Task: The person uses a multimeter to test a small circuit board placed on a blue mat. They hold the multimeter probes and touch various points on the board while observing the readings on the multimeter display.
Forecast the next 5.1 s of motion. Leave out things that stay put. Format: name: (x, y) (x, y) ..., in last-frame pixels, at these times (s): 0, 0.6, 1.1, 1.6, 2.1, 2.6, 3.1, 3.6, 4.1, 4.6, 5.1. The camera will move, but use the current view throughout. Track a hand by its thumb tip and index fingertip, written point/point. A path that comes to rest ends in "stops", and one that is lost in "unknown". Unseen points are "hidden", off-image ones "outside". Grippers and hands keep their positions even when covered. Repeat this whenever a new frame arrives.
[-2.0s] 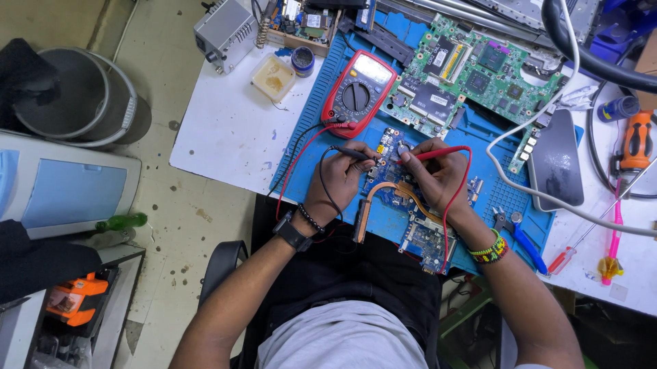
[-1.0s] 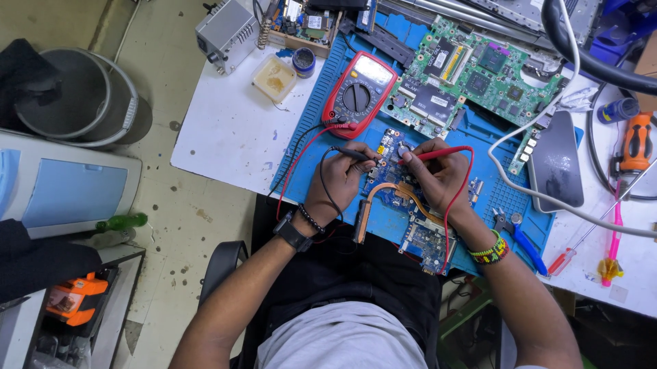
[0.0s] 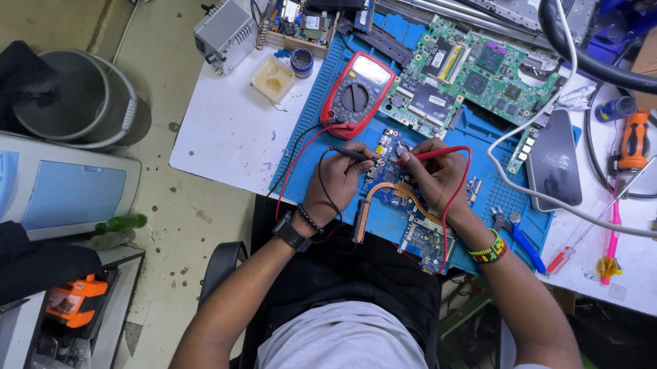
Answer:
red multimeter probe: (429, 155) (428, 155) (429, 155) (431, 154) (431, 155) (433, 152) (488, 187) (442, 181) (448, 175) (442, 176) (441, 177)
right hand: (404, 149)/(407, 155) (403, 152)/(407, 157) (405, 150)/(409, 156) (407, 150)/(409, 157) (407, 150)/(409, 157) (409, 147)/(414, 153) (459, 181)/(468, 175) (412, 179)/(420, 169) (420, 169)/(428, 168) (417, 174)/(424, 172) (417, 174)/(422, 172)

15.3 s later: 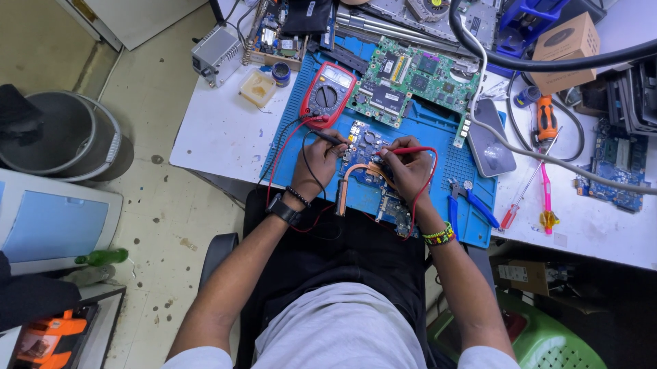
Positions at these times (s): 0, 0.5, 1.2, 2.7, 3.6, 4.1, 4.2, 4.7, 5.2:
red multimeter probe: (401, 151) (402, 151) (405, 151) (402, 159) (415, 152) (430, 147) (426, 150) (413, 144) (409, 145)
right hand: (383, 149)/(388, 147) (384, 150)/(390, 150) (389, 149)/(391, 146) (387, 150)/(390, 145) (406, 151)/(408, 139) (421, 144)/(420, 144) (419, 143)/(421, 142) (398, 139)/(402, 134) (388, 143)/(392, 144)

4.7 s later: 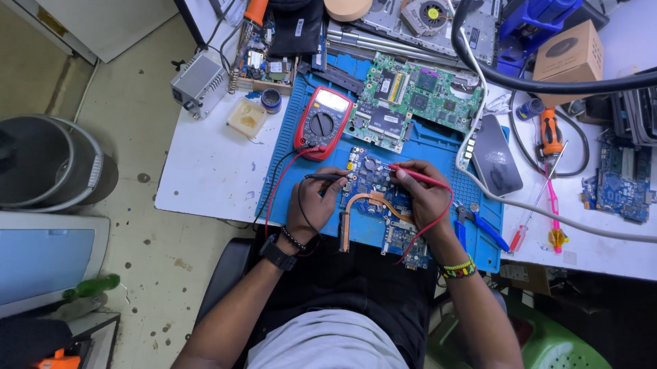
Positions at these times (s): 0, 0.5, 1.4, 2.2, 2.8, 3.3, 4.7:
red multimeter probe: (416, 175) (411, 175) (406, 180) stops
right hand: (400, 171)/(402, 164) (388, 172)/(392, 172) (385, 176)/(388, 178) stops

